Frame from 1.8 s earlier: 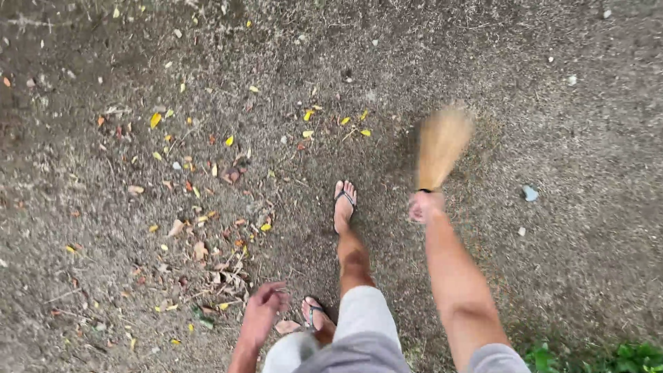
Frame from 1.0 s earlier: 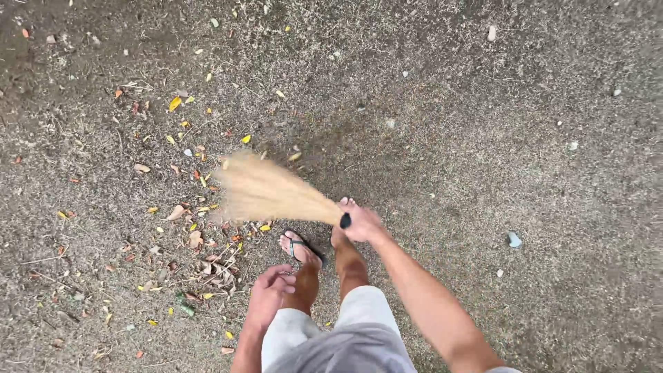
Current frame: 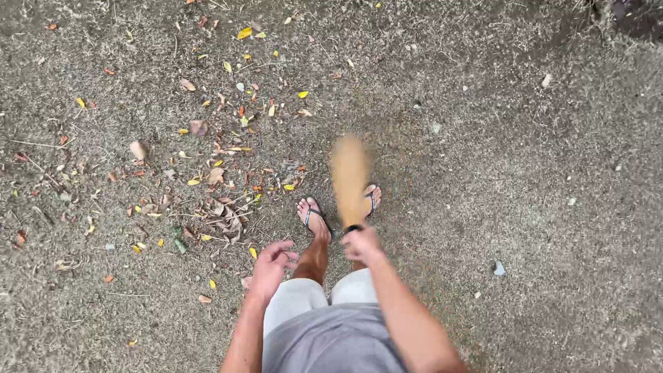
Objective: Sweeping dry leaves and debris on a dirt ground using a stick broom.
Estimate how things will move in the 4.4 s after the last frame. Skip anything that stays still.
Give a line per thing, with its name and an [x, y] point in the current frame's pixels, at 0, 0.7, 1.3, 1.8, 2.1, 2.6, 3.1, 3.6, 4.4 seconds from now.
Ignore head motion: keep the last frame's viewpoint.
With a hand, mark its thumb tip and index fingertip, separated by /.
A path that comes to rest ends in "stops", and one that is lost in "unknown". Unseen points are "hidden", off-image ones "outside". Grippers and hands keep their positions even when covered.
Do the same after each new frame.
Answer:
stick broom: [350, 184] [295, 126] [412, 67] [410, 18] [206, 26] outside outside outside [180, 34]
pile of dry leaves and twigs: [212, 197] [208, 183] [204, 189] stops
left hand: [284, 255]/[292, 243] [284, 206]/[293, 198] [306, 143]/[314, 138] [290, 89]/[299, 85] [270, 38]/[278, 35] [294, 15]/[300, 12] outside [319, 7]/[322, 4] [245, 85]/[247, 74]
right hand: [350, 237]/[351, 228] [325, 184]/[322, 168] [380, 112]/[386, 111] [379, 80]/[385, 84] [302, 69]/[300, 55] outside/[456, 7] outside outside [282, 39]/[262, 27]

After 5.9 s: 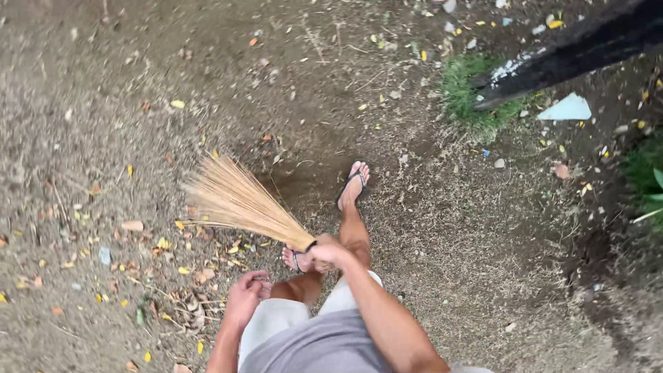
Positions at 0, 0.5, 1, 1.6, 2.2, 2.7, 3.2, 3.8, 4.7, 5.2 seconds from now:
stick broom: [251, 207] [439, 128] [402, 93] [325, 80] [373, 101] [302, 106] [316, 86] [409, 9] outside outside
left hand: [258, 283]/[266, 272] [330, 213]/[338, 206] [322, 196]/[329, 191] [307, 196]/[314, 189] [279, 197]/[289, 189] [249, 199]/[259, 190] [261, 158]/[270, 150] [350, 74]/[356, 72] [348, 67]/[351, 64] [311, 79]/[317, 72]
right hand: [306, 260]/[307, 256] [410, 169]/[410, 169] [398, 148]/[403, 131] [388, 150]/[384, 119] [388, 173]/[394, 150] [304, 178]/[307, 160] [371, 148]/[368, 139] [480, 54]/[470, 41] [411, 50]/[402, 41] [347, 43]/[343, 34]

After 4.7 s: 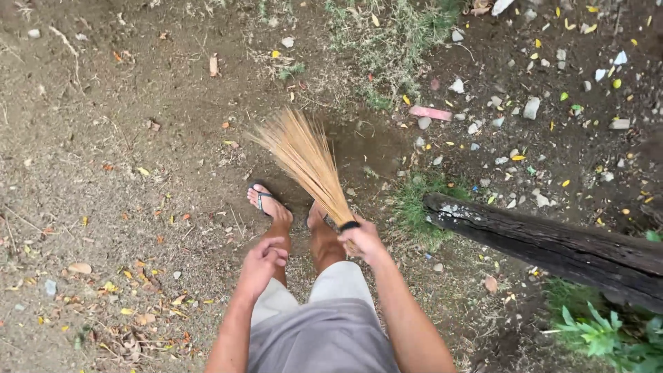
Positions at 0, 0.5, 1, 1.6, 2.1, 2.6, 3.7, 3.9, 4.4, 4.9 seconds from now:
stick broom: [309, 168] [245, 165] [204, 161] [263, 98] [186, 119] [168, 173] outside outside [146, 9] [35, 26]
left hand: [275, 253]/[283, 241] [239, 257]/[250, 244] [173, 245]/[186, 230] [160, 237]/[172, 223] [155, 243]/[168, 227] [135, 251]/[146, 235] [149, 122]/[160, 109] [148, 116]/[158, 103] [125, 121]/[132, 107] [53, 140]/[59, 125]
right hand: [341, 237]/[341, 214] [279, 233]/[281, 214] [246, 225]/[254, 195] [275, 168]/[285, 146] [216, 198]/[230, 164] [173, 249]/[183, 215] [280, 44]/[292, 26] [237, 38]/[245, 34] [169, 45]/[178, 47] [68, 69]/[78, 66]

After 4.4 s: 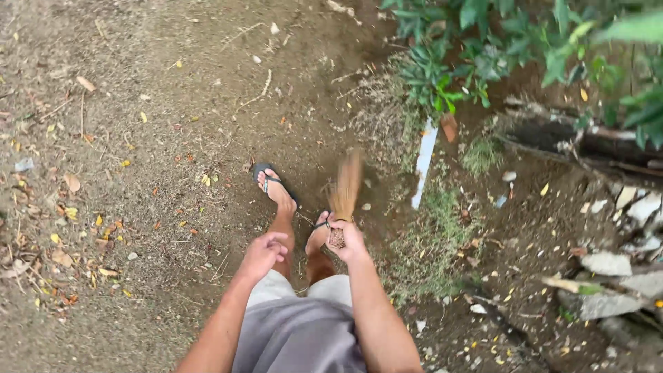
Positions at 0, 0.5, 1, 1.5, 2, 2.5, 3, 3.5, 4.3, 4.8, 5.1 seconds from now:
stick broom: [346, 192] [287, 133] [274, 103] [175, 35] [156, 134] [175, 164] [230, 251] [237, 258] [126, 101] [177, 226] [187, 314]
left hand: [277, 248]/[286, 237] [229, 216]/[240, 205] [223, 209]/[232, 196] [221, 220]/[227, 206] [205, 106]/[225, 103] [226, 157]/[233, 148] [270, 232]/[275, 218] [264, 281]/[263, 270] [292, 233]/[288, 225] [276, 288]/[273, 276] [283, 342]/[282, 330]
right hand: [337, 222]/[339, 225] [275, 171]/[281, 172] [265, 141]/[276, 133] [215, 91]/[217, 81] [310, 81]/[283, 78] [178, 116]/[195, 106] [248, 208]/[266, 192] [283, 218]/[305, 205] [181, 107]/[187, 104] [217, 241]/[217, 234] [196, 303]/[204, 301]

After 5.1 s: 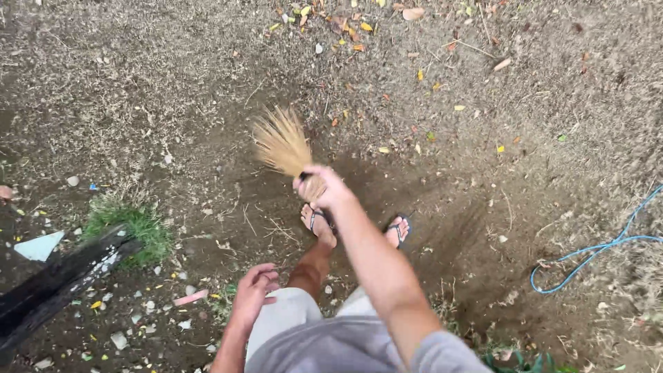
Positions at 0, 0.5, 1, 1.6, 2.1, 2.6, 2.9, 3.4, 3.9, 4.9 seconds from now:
stick broom: [290, 150] [380, 125] [432, 145] [416, 126] [288, 127] [283, 98] [394, 47] [373, 37] [309, 24] outside
pile of dry leaves and twigs: [337, 23] [337, 23] [337, 23] [337, 23] [337, 23] [337, 23] [337, 23] outside outside outside
left hand: [266, 275]/[272, 266] [287, 259]/[295, 250] [341, 248]/[346, 241] [394, 197]/[397, 205] [330, 145]/[329, 151] [326, 124]/[321, 126] [371, 132]/[363, 109] [358, 132]/[347, 108] [303, 101]/[284, 81] [348, 0]/outside
right hand: [305, 167]/[301, 170] [366, 152]/[362, 155] [413, 184]/[407, 187] [408, 195]/[413, 181] [454, 188]/[447, 181] [412, 148]/[404, 146] [423, 152]/[414, 151] [447, 163]/[437, 162] [412, 67]/[402, 70] [413, 28]/[406, 36]

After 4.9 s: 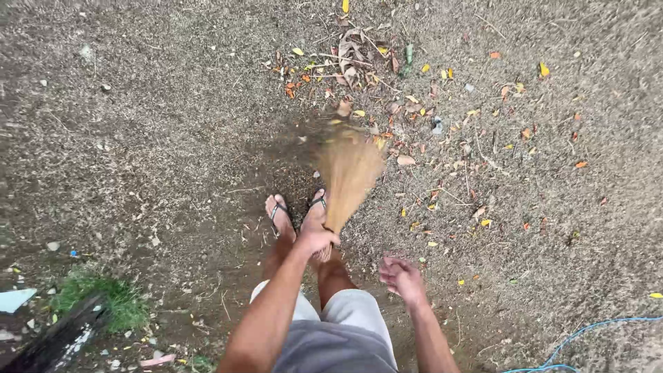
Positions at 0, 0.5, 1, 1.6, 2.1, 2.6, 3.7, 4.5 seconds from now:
stick broom: [347, 184] [306, 199] [341, 201] [369, 214] [285, 178] [204, 116] [374, 76] [364, 110]
pile of dry leaves and twigs: [368, 88] [376, 102] [376, 102] [390, 103] [382, 97] [382, 97] [463, 132] [454, 133]
left hand: [340, 238]/[337, 204] [302, 254]/[300, 241] [312, 267]/[308, 243] [367, 286]/[358, 259] [319, 227]/[308, 214] [241, 172]/[232, 160] [291, 137]/[300, 111] [367, 153]/[362, 143]
right hand: [390, 264]/[385, 259] [380, 289]/[372, 283] [384, 312]/[378, 300] [417, 315]/[410, 305] [407, 295]/[397, 285] [372, 230]/[366, 222] [367, 188]/[360, 183] [387, 216]/[381, 208]

